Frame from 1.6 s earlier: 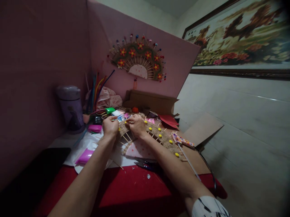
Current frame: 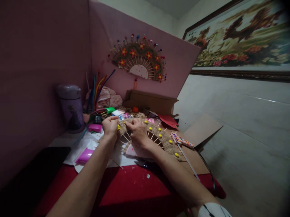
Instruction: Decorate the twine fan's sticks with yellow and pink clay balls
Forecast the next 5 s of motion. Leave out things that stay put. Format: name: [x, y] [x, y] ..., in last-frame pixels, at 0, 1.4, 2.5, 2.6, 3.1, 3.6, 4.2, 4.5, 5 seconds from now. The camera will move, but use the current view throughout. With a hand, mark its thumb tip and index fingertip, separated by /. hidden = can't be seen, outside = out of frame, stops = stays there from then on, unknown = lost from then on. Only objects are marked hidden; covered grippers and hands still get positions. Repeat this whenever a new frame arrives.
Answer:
patterned hot glue gun: [179, 140] [179, 140] [179, 140] [179, 140] [179, 140] [181, 139] [179, 139] [183, 139] [189, 134]
large lump of yellow clay: [118, 127] [119, 128] [119, 128] [119, 128] [129, 129] [126, 124] [123, 125] [121, 125] hidden
left hand: [120, 120]/[119, 118] [122, 121]/[121, 119] [122, 121]/[121, 119] [121, 121]/[120, 119] [135, 118]/[134, 118] [132, 117]/[130, 116] [128, 117]/[127, 116] [126, 116]/[125, 116] unknown
right hand: [130, 128]/[125, 123] [133, 127]/[126, 122] [130, 126]/[125, 122] [131, 125]/[126, 121] [137, 127]/[134, 122] [185, 133]/[183, 137] [181, 142]/[178, 135] [188, 141]/[184, 136] [184, 141]/[184, 143]

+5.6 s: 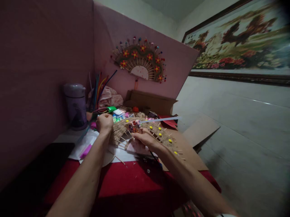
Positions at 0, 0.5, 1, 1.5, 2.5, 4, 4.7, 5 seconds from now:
patterned hot glue gun: [135, 127] [130, 129] [130, 129] [130, 129] [134, 126] [178, 137] stops
right hand: [132, 134]/[136, 138] [127, 136]/[133, 140] [128, 137]/[133, 143] [128, 137]/[134, 141] [128, 130]/[131, 134] [180, 142]/[175, 136] [139, 131]/[138, 128] [139, 130]/[138, 131]

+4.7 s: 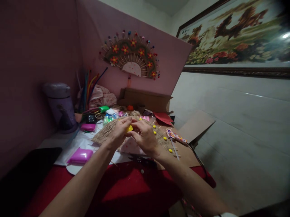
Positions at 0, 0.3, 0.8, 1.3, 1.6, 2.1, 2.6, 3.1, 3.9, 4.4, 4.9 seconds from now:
large lump of yellow clay: [130, 128] [129, 129] [130, 128] [130, 128] [129, 128] [127, 134] [128, 134] [127, 133] [128, 137] stops
left hand: [135, 118]/[137, 121] [134, 118]/[136, 123] [136, 125]/[137, 123] [135, 126]/[136, 122] [134, 126]/[135, 123] [138, 122]/[135, 132] [137, 122]/[137, 130] [137, 122]/[137, 131] [141, 128]/[137, 135] [141, 129]/[137, 136] [139, 125]/[135, 133]
right hand: [130, 131]/[129, 128] [130, 130]/[130, 131] [140, 126]/[136, 127] [136, 128]/[134, 127] [136, 127]/[136, 129] [137, 126]/[138, 126] [139, 125]/[137, 125] [139, 126]/[137, 126] [139, 132]/[138, 128] [140, 129]/[139, 130] [137, 129]/[137, 128]

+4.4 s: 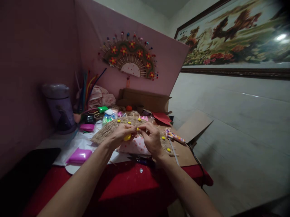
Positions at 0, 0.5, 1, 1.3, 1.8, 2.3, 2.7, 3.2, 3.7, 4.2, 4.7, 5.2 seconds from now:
large lump of yellow clay: [127, 137] [127, 135] [127, 135] [126, 135] [126, 136] [126, 134] [105, 124] [98, 132] [93, 139] [94, 137] stops
small yellow clay ball: [138, 129] [136, 127] [137, 127] [135, 128] [136, 127] [135, 126] [126, 127] [115, 128] [115, 130] [117, 129] [115, 129] [115, 126]
left hand: [139, 129]/[135, 136] [138, 125]/[134, 133] [137, 125]/[133, 132] [137, 125]/[133, 132] [136, 125]/[133, 131] [134, 121]/[133, 129] [115, 112]/[111, 114] unknown
right hand: [139, 129]/[138, 130] [136, 129]/[136, 128] [135, 128]/[135, 128] [135, 128]/[134, 128] [136, 128]/[135, 127] [136, 127]/[136, 128] [127, 127]/[127, 128] [115, 129]/[115, 128] [116, 130]/[116, 129] [117, 129]/[117, 128] [116, 129]/[114, 129] [117, 125]/[115, 126]

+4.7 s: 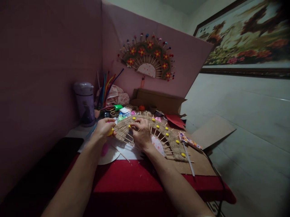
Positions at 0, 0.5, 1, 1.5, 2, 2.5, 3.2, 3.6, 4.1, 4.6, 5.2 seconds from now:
large lump of yellow clay: [111, 131] [111, 132] [112, 131] [112, 132] [112, 132] [113, 131] [113, 132] [113, 133] [117, 126] [121, 127] [121, 127]
small yellow clay ball: [130, 126] [130, 123] [128, 125] [128, 126] [128, 126] [127, 127] [128, 127] [127, 128] [131, 121] stops
left hand: [117, 124]/[116, 120] [117, 124]/[117, 120] [117, 124]/[117, 120] [117, 124]/[117, 120] [117, 124]/[117, 120] [117, 124]/[117, 120] [117, 125]/[117, 120] [119, 126]/[118, 122] [124, 117]/[122, 114] [127, 118]/[127, 114] [128, 118]/[126, 114]
right hand: [131, 126]/[129, 126] [131, 123]/[130, 123] [130, 126]/[128, 125] [129, 126]/[127, 126] [132, 128]/[128, 126] [127, 127]/[130, 127] [133, 129]/[129, 126] [131, 133]/[127, 127] [136, 127]/[132, 120] stops

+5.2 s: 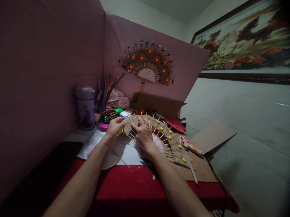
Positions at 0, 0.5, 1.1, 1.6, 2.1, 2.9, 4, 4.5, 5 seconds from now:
patterned hot glue gun: [187, 144] [187, 144] [187, 144] [187, 144] [187, 144] [187, 144] [186, 141] [203, 141] [186, 127]
left hand: [128, 122]/[126, 118] [128, 123]/[126, 119] [126, 122]/[125, 118] [126, 123]/[125, 118] [126, 123]/[125, 118] [122, 118]/[121, 117] [124, 121]/[124, 119] [123, 119]/[123, 120] unknown
right hand: [137, 130]/[131, 124] [138, 130]/[133, 124] [132, 124]/[133, 124] [133, 125]/[131, 125] [135, 128]/[131, 125] [151, 123]/[145, 120] [188, 146]/[184, 138] [205, 145]/[204, 140] [179, 136]/[181, 135]

